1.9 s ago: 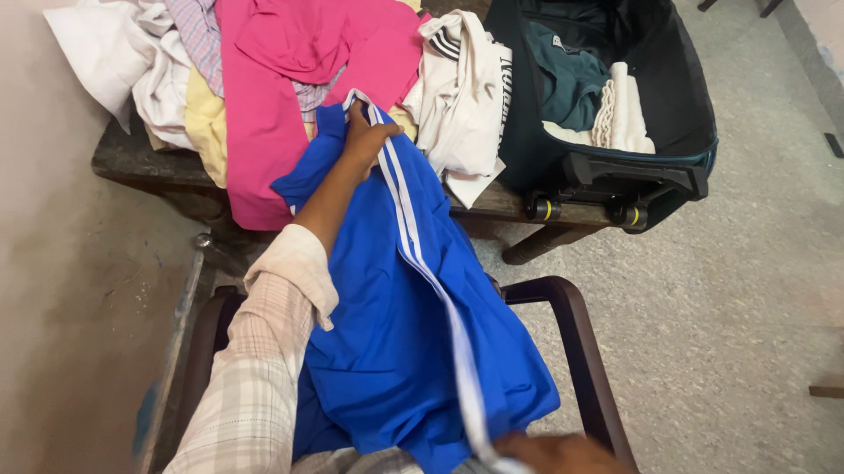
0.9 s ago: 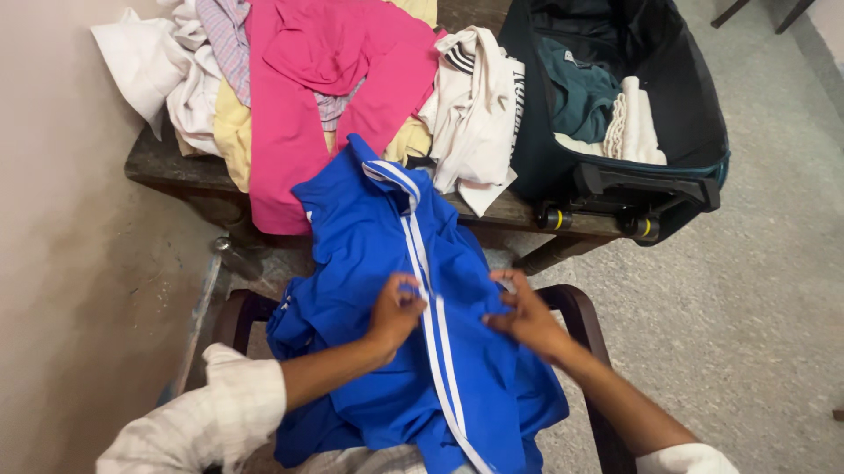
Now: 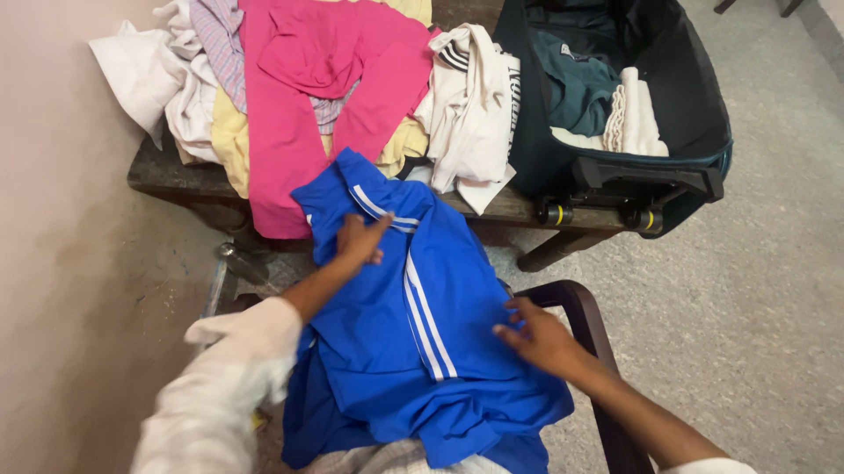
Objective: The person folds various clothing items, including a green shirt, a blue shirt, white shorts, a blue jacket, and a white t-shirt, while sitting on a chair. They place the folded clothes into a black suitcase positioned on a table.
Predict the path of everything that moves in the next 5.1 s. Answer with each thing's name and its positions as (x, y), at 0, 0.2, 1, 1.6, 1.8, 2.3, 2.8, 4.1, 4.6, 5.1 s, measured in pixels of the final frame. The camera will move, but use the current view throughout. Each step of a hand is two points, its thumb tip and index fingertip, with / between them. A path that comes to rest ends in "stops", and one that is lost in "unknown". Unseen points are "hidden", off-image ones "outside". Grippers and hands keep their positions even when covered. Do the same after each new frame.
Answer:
blue jacket with white stripes: (415, 309) (417, 302) (400, 291) (400, 295) (402, 294) (397, 316) (392, 319) (410, 293) (409, 303) (408, 303)
left hand: (389, 222)/(368, 228) (389, 164)/(376, 174) (323, 308)/(316, 304) (339, 331)/(314, 282) (328, 312)/(319, 305) (341, 296)/(358, 256) (351, 276)/(338, 250) (333, 193)/(330, 199) (339, 235)/(335, 231) (365, 271)/(366, 262)
right hand: (500, 340)/(507, 310) (487, 379)/(478, 334) (402, 369)/(395, 343) (392, 280)/(389, 281) (396, 288)/(394, 286) (389, 345)/(399, 330) (629, 259)/(534, 247) (722, 253)/(706, 262) (533, 310)/(518, 318) (538, 306)/(543, 302)

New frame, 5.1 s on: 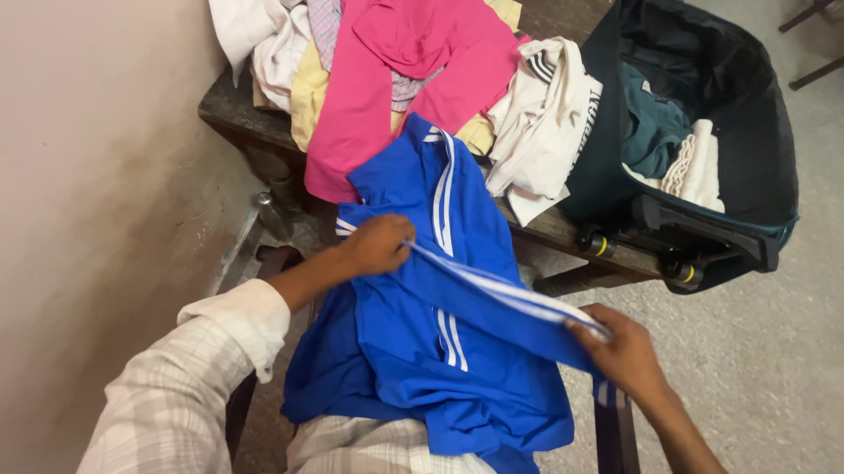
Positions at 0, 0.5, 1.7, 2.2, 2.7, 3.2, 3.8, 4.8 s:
left hand: (407, 249)/(409, 241) (363, 147)/(361, 158) (501, 265)/(512, 261) (375, 223)/(383, 208) (350, 170)/(350, 167) (361, 166)/(355, 146) (336, 149)/(338, 140) (424, 207)/(433, 193)
right hand: (571, 325)/(574, 322) (525, 291)/(510, 288) (523, 283)/(501, 288) (475, 344)/(501, 301) (465, 352)/(469, 326) (437, 449)/(435, 412) (584, 468)/outside (550, 354)/(556, 332)

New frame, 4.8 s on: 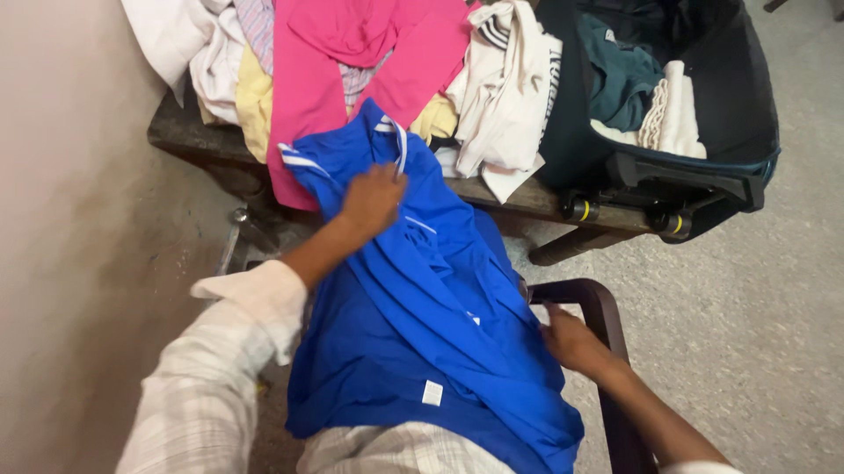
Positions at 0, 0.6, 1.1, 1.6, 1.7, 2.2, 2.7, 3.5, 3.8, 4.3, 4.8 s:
blue jacket with white stripes: (435, 276) (442, 273) (433, 290) (429, 286) (431, 275) (403, 245) (429, 144) (428, 166) (426, 165) (430, 169) (424, 213)
left hand: (390, 200)/(397, 184) (405, 151)/(406, 147) (356, 196)/(364, 187) (327, 235)/(310, 222) (328, 227)/(318, 229) (352, 172)/(329, 150) (396, 64)/(359, 24) (438, 303)/(432, 289) (439, 287)/(416, 282) (459, 283)/(445, 251) (424, 341)/(423, 337)
right hand: (542, 329)/(546, 305) (554, 397)/(531, 369) (553, 395)/(556, 373) (515, 297)/(517, 284) (485, 238)/(482, 229) (384, 170)/(390, 155) (452, 46)/(469, 26) (478, 285)/(468, 267) (478, 272)/(493, 251) (481, 269)/(485, 284) (481, 342)/(482, 334)

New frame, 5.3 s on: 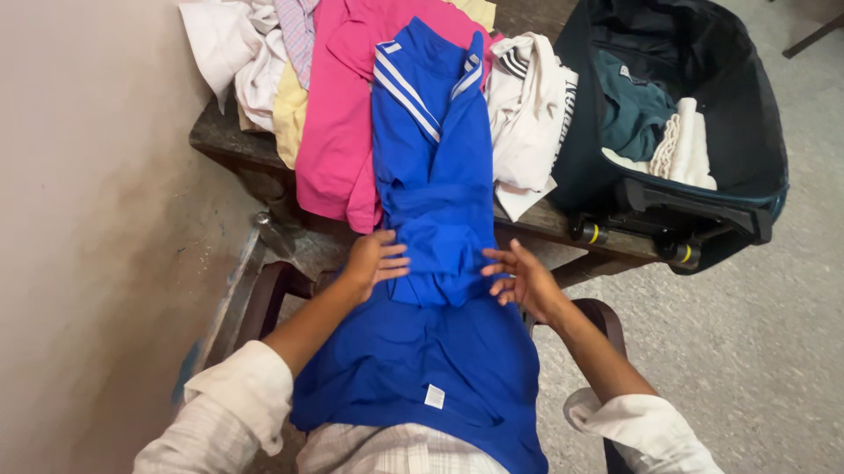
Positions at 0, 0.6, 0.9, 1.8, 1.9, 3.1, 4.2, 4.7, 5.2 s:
blue jacket with white stripes: (435, 184) (432, 224) (425, 280) (450, 319) (448, 320) (445, 320) (444, 304) (507, 274) (505, 276)
left hand: (390, 234)/(390, 233) (413, 299)/(401, 274) (368, 338)/(365, 305) (414, 328)/(410, 338) (406, 309)/(401, 318) (410, 289)/(396, 277) (409, 284)/(389, 263) (463, 255)/(485, 251) (464, 290)/(476, 262)
right hand: (511, 247)/(488, 257) (477, 319)/(488, 296) (489, 380)/(496, 329) (504, 318)/(499, 322) (502, 311)/(505, 303) (496, 299)/(508, 282) (496, 312)/(472, 287) (551, 266)/(578, 230) (522, 319)/(549, 252)

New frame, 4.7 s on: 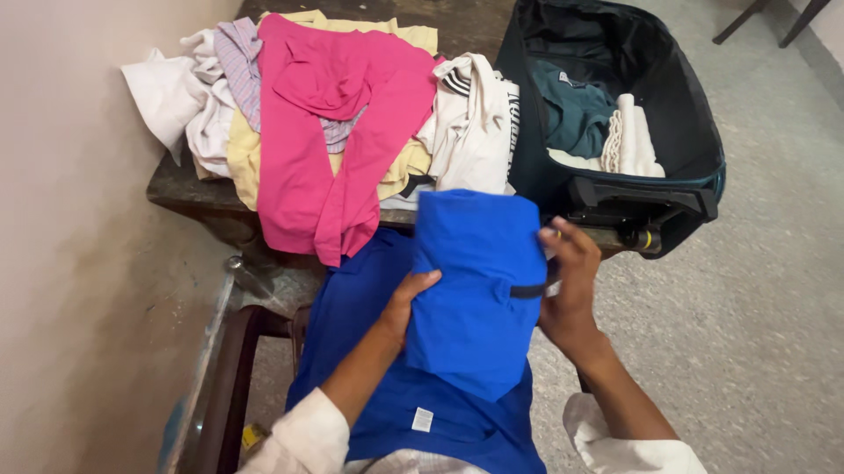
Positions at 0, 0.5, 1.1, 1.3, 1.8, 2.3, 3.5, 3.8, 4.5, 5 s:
blue jacket with white stripes: (475, 290) (472, 292) (475, 296) (452, 278) (469, 251) (687, 106) (582, 159) (578, 157) (599, 165) (599, 165)
white printed t-shirt: (471, 125) (471, 125) (471, 125) (471, 125) (471, 125) (471, 125) (471, 125) (471, 125) (479, 128) (465, 149)
left hand: (435, 275)/(457, 268) (434, 310)/(448, 280) (437, 305)/(443, 281) (419, 289)/(419, 270) (451, 277)/(452, 260) (466, 299)/(475, 299) (443, 304)/(449, 308) (441, 305)/(447, 310) (428, 269)/(429, 265) (434, 227)/(422, 206)
right hand: (513, 277)/(533, 240) (493, 332)/(512, 263) (504, 327)/(510, 259) (514, 295)/(514, 254) (504, 280)/(506, 253) (697, 137)/(727, 112) (590, 174)/(605, 152) (594, 158)/(612, 142) (460, 178)/(478, 177) (424, 254)/(429, 243)

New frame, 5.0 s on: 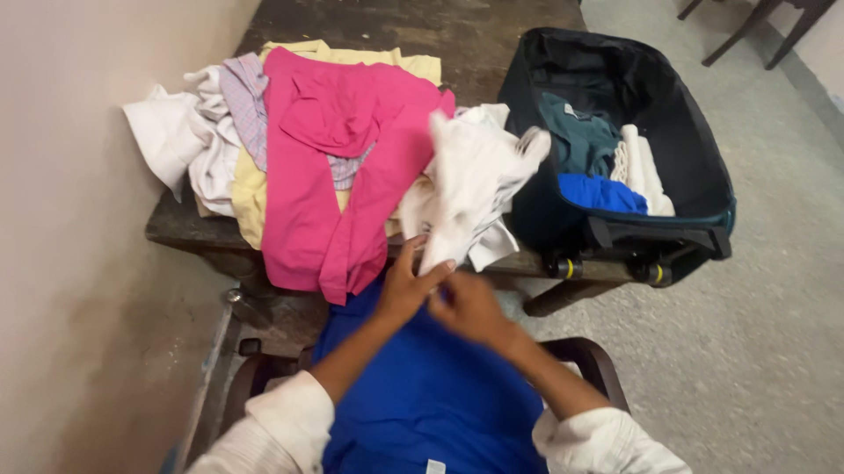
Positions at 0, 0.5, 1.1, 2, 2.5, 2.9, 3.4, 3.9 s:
white printed t-shirt: (468, 184) (429, 338) (474, 433) (423, 323) (427, 335) (445, 316) (430, 330) (444, 355)
left hand: (441, 266)/(428, 244) (434, 426)/(442, 406) outside/(342, 470) (333, 246)/(319, 249) (338, 294)/(325, 283) (275, 303)/(271, 288) (303, 263)/(295, 276) (414, 352)/(417, 298)
right hand: (433, 296)/(438, 284) (487, 402)/(450, 362) (620, 469)/(616, 433) (539, 272)/(551, 275) (495, 293)/(502, 287) (634, 217)/(642, 211) (550, 228)/(569, 248) (486, 357)/(479, 300)

